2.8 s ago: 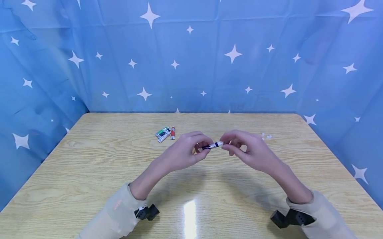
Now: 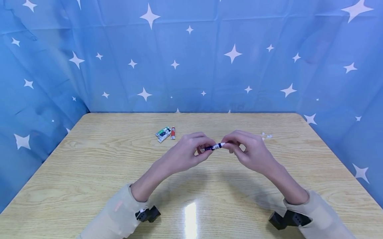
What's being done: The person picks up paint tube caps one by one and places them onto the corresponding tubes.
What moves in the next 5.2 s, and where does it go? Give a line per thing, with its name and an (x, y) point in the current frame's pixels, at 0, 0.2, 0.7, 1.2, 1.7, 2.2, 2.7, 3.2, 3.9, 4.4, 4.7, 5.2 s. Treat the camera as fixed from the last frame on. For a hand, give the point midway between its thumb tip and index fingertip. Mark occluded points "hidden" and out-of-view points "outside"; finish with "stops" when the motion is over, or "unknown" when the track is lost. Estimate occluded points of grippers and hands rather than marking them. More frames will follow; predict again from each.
purple paint tube: (213, 147) (213, 147) (214, 146) (215, 145) (214, 142) (205, 134) (197, 130) (188, 129) (185, 131) (182, 138) (182, 142) (180, 144)
small white cap: (223, 144) (224, 144) (223, 144) (223, 143) (223, 140) (214, 130) (206, 126) (195, 124) (191, 127) (187, 135) (186, 139) (186, 139)
left hand: (219, 150) (219, 150) (219, 149) (218, 147) (219, 144) (211, 136) (202, 132) (194, 132) (190, 134) (187, 141) (187, 143) (182, 133)
right hand: (228, 146) (227, 145) (228, 145) (228, 144) (229, 141) (229, 139) (236, 133) (242, 128) (246, 125) (248, 124) stops

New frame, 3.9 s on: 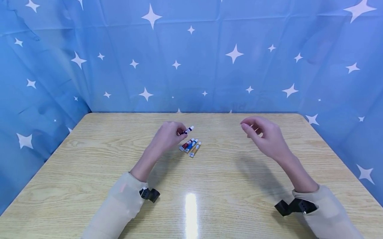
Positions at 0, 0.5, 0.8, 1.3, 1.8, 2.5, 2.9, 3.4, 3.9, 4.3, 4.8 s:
purple paint tube: (186, 131) (183, 138) (183, 142) stops
small white cap: (192, 127) (188, 135) (187, 139) stops
left hand: (191, 134) (188, 141) (188, 143) (183, 133) (180, 129) (180, 132) (180, 133) (181, 134) (178, 134) (177, 137) (176, 139)
right hand: (248, 125) (250, 125) (250, 124) (252, 124) (256, 122) (265, 123) (267, 129) (268, 135) (268, 138) (268, 141) (268, 142)

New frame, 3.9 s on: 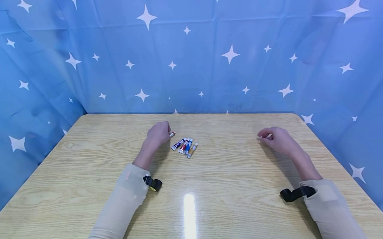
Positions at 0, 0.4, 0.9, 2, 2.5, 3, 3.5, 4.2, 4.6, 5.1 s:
orange-red paint tube: (171, 135) (171, 136) (171, 135) (174, 133) (181, 133) (190, 135) (194, 139) (200, 143) (202, 148) (205, 152)
small white cap: (260, 139) (260, 140) (260, 141) (252, 133) (246, 131) (239, 130) (233, 131) (223, 141) (218, 145) (216, 148)
left hand: (175, 135) (173, 138) (173, 140) (176, 137) (184, 137) (194, 138) (198, 142) (204, 148) (207, 152) (210, 155)
right hand: (264, 138) (265, 141) (265, 142) (257, 134) (251, 133) (245, 132) (239, 134) (229, 144) (225, 148) (223, 150)

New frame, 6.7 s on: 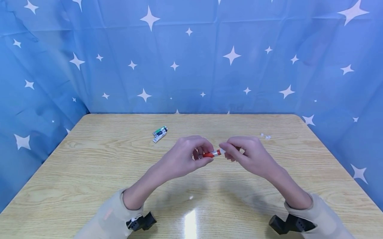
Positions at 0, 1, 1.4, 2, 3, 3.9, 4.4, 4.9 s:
orange-red paint tube: (212, 154) (210, 151) (210, 151) (211, 151) (211, 151) (208, 145) (196, 134) (188, 131)
small white cap: (223, 151) (220, 147) (220, 148) (221, 148) (221, 148) (219, 143) (205, 130) (196, 127)
left hand: (216, 158) (214, 155) (215, 155) (217, 155) (218, 155) (214, 148) (202, 137) (193, 134)
right hand: (229, 152) (225, 149) (225, 150) (225, 150) (226, 149) (225, 144) (230, 138) (237, 133)

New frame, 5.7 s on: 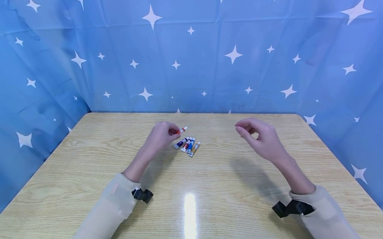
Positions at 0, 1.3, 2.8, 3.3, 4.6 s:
orange-red paint tube: (179, 132) (174, 142) stops
small white cap: (186, 128) (179, 137) stops
left hand: (185, 135) (180, 140) (169, 134) (168, 136) (166, 139)
right hand: (243, 128) (249, 126) (268, 122) (274, 128) (276, 140)

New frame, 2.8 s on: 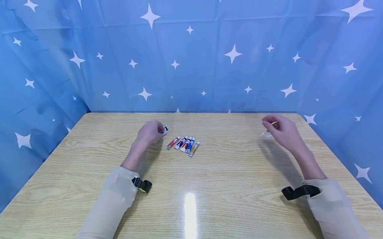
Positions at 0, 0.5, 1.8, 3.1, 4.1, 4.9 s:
white paint tube: (164, 133) (165, 135) (164, 136) (171, 128) (183, 131) (196, 138)
small white cap: (271, 136) (271, 136) (269, 137) (265, 127) (248, 125) (234, 132)
left hand: (168, 134) (167, 135) (165, 139) (175, 130) (188, 135) (200, 142)
right hand: (268, 121) (274, 128) (276, 139) (271, 127) (253, 127) (240, 134)

